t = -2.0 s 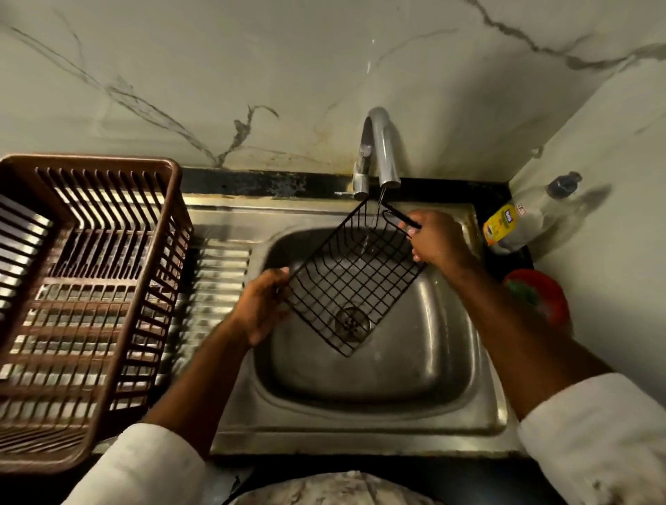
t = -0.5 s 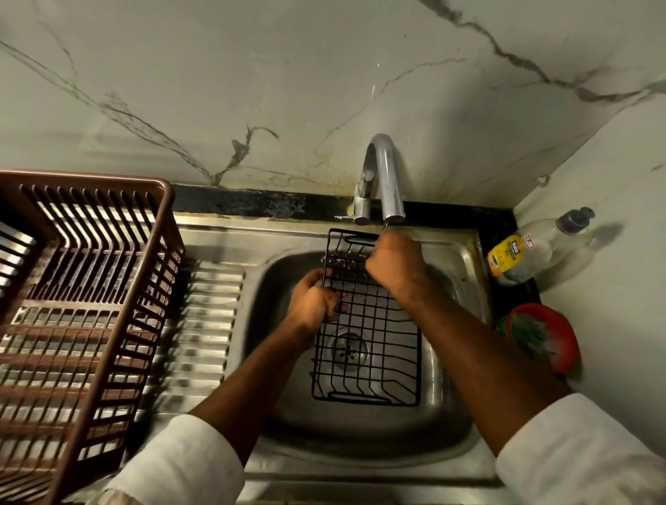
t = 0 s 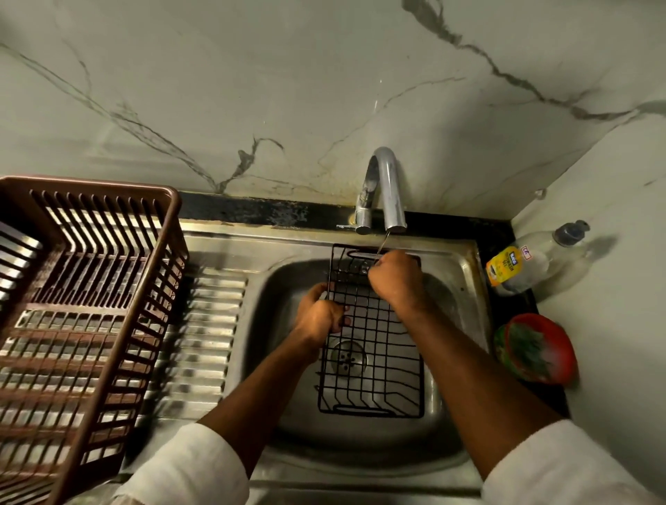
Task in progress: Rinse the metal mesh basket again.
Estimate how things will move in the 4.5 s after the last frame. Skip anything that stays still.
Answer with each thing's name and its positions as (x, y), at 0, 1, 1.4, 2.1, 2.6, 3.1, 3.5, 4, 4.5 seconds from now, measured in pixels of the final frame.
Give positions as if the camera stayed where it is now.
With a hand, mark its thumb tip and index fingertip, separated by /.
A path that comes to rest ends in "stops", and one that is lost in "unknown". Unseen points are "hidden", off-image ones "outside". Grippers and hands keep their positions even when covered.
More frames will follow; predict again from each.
black wire mesh basket: (373, 333) (373, 305) (386, 298) (385, 303) (365, 299) (351, 293) (374, 308) (363, 300) (362, 299)
left hand: (331, 323)/(334, 290) (312, 309)/(324, 279) (324, 298)/(335, 272) (319, 305)/(334, 278) (304, 296)/(317, 270) (293, 292)/(302, 262) (311, 307)/(321, 274) (303, 303)/(313, 271) (299, 303)/(312, 268)
right hand: (374, 270)/(374, 274) (384, 278)/(383, 265) (347, 307)/(330, 311) (359, 309)/(340, 304) (376, 299)/(353, 287) (378, 319)/(355, 312) (364, 285)/(344, 277) (368, 284)/(347, 284) (384, 274)/(369, 280)

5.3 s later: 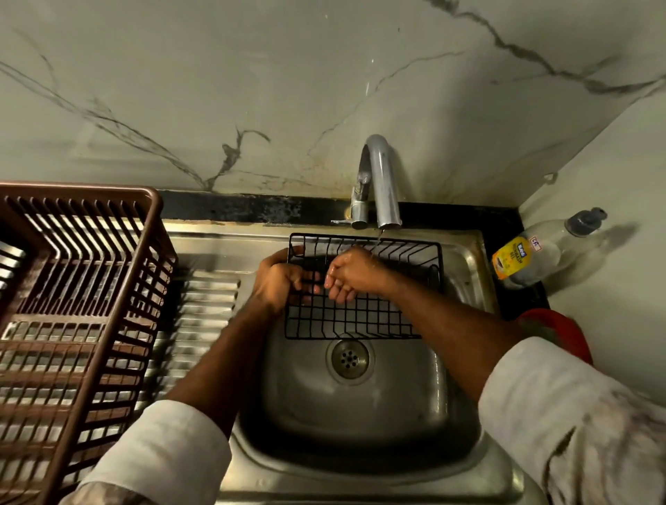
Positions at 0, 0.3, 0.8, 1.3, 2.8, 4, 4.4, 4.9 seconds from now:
black wire mesh basket: (364, 287) (356, 289) (363, 291) (382, 327) (382, 309) (376, 295) (356, 293) (352, 299)
left hand: (295, 290)/(310, 258) (288, 287)/(302, 250) (299, 283)/(308, 247) (405, 333)/(365, 255) (391, 229)/(401, 231) (290, 239)/(323, 274) (278, 252)/(291, 271) (280, 253)/(302, 254)
right hand: (340, 277)/(330, 288) (383, 316)/(386, 321) (344, 287)/(335, 293) (398, 269)/(367, 287) (459, 246)/(419, 266) (448, 234)/(444, 262) (408, 221)/(402, 240) (394, 223)/(411, 245)

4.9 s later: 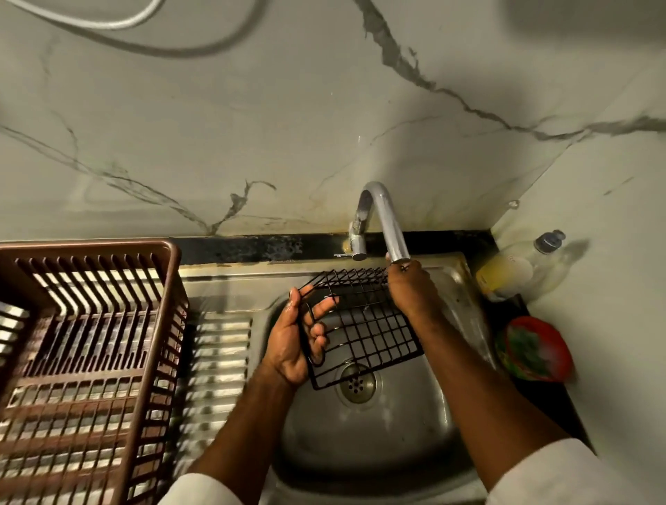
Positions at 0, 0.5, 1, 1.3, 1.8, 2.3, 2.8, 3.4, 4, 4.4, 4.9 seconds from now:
black wire mesh basket: (364, 326) (368, 319) (363, 308) (365, 305) (370, 303) (374, 305) (377, 307) (384, 319) (391, 332) (399, 329) (390, 317)
left hand: (297, 291)/(318, 290) (290, 294)/(306, 292) (287, 293)/(305, 284) (289, 287)/(304, 280) (298, 292)/(313, 284) (299, 282)/(313, 276) (302, 280)/(319, 273) (369, 255)/(384, 266) (391, 264)/(371, 256) (411, 247)/(415, 269) (386, 268)/(393, 283)
right hand: (393, 254)/(407, 271) (371, 250)/(419, 255) (357, 263)/(402, 255) (340, 275)/(371, 254) (334, 270)/(367, 250) (325, 266)/(353, 246) (322, 259)/(356, 243) (379, 300)/(383, 281) (377, 321)/(402, 290) (399, 325)/(418, 296) (385, 297)/(399, 282)

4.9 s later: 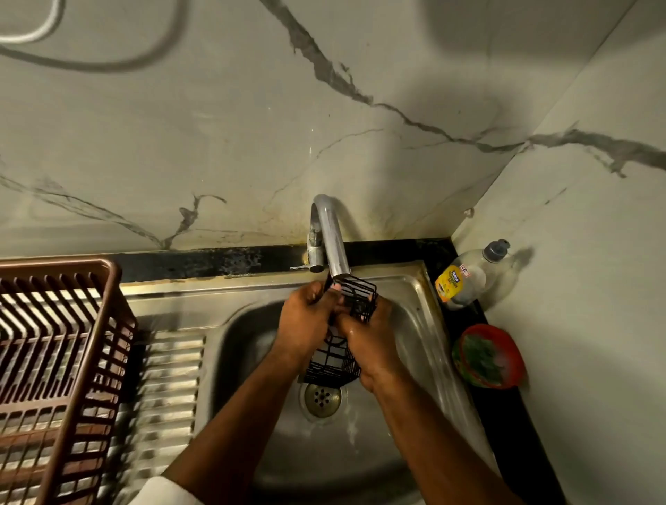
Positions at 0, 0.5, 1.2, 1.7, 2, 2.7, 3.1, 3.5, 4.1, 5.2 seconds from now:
black wire mesh basket: (339, 331) (325, 337) (321, 332) (325, 332) (324, 332) (328, 332) (332, 323) (326, 338) (341, 343) (327, 342)
left hand: (333, 281)/(342, 296) (323, 289)/(338, 294) (318, 299)/(316, 309) (314, 280)/(308, 303) (328, 265)/(330, 292) (302, 295)/(305, 310) (306, 287)/(301, 303) (310, 267)/(300, 294) (323, 275)/(328, 296) (306, 278)/(288, 301)
right hand: (334, 310)/(351, 294) (324, 313)/(332, 300) (342, 269)/(351, 295) (336, 275)/(348, 300) (340, 273)/(343, 291) (365, 275)/(382, 299) (356, 294)/(355, 300) (348, 303)/(349, 310) (361, 304)/(358, 310) (363, 283)/(359, 293)

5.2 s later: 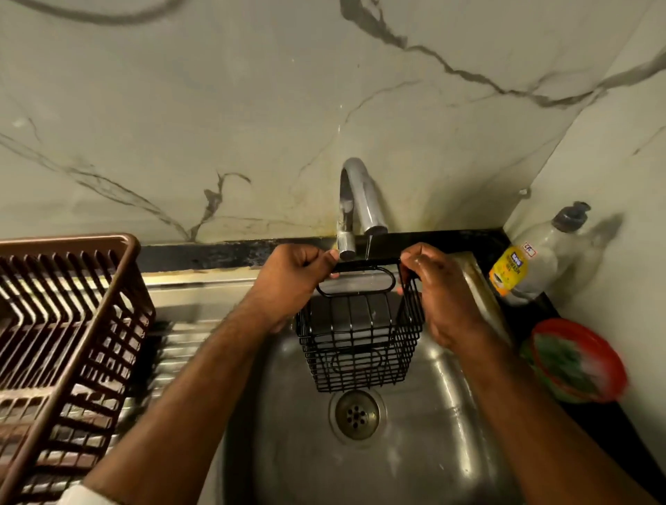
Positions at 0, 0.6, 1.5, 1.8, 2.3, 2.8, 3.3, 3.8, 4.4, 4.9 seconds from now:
black wire mesh basket: (360, 326) (363, 317) (373, 307) (375, 309) (364, 305) (372, 302) (354, 317) (358, 315) (363, 306) (363, 316)
left hand: (334, 249)/(314, 280) (356, 242)/(356, 271) (375, 241)/(374, 265) (323, 280)/(331, 290) (322, 256)/(325, 262) (329, 251)/(332, 274) (369, 258)/(377, 265) (349, 263)/(348, 281) (340, 244)/(345, 271) (343, 262)/(355, 278)
right hand: (403, 254)/(398, 264) (361, 245)/(361, 258) (388, 245)/(387, 256) (422, 249)/(418, 241) (408, 249)/(413, 266) (371, 263)/(369, 279) (375, 265)/(362, 270) (386, 252)/(388, 270) (402, 256)/(402, 271) (387, 246)/(385, 263)

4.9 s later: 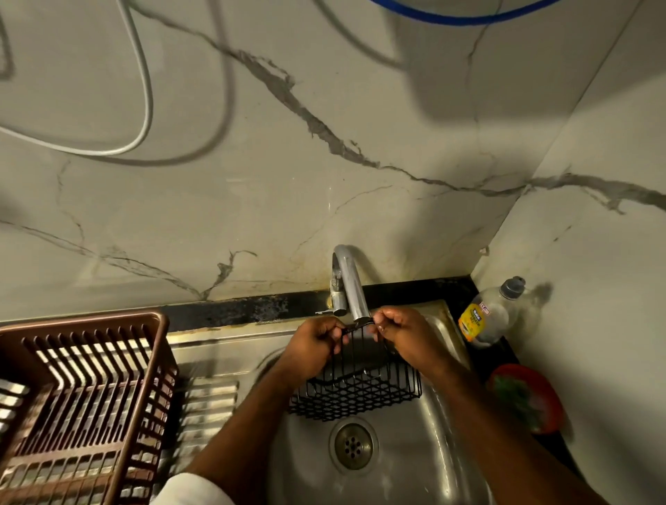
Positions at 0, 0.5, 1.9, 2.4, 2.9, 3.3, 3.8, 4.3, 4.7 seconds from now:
black wire mesh basket: (355, 377) (357, 373) (363, 410) (370, 383) (367, 372) (383, 386) (367, 378) (351, 372) (368, 370)
left hand: (337, 329)/(347, 345) (327, 334)/(332, 348) (308, 410)/(326, 378) (318, 359)/(321, 351) (311, 338)/(331, 318) (328, 347)/(348, 322) (306, 340)/(326, 320) (287, 341)/(306, 321) (300, 341)/(319, 322)
right hand: (372, 318)/(371, 333) (381, 326)/(382, 335) (360, 452)/(362, 459) (354, 349)/(348, 346) (326, 376)/(308, 381) (324, 386)/(312, 399) (333, 355)/(318, 355) (367, 342)/(351, 347) (342, 345)/(328, 347)

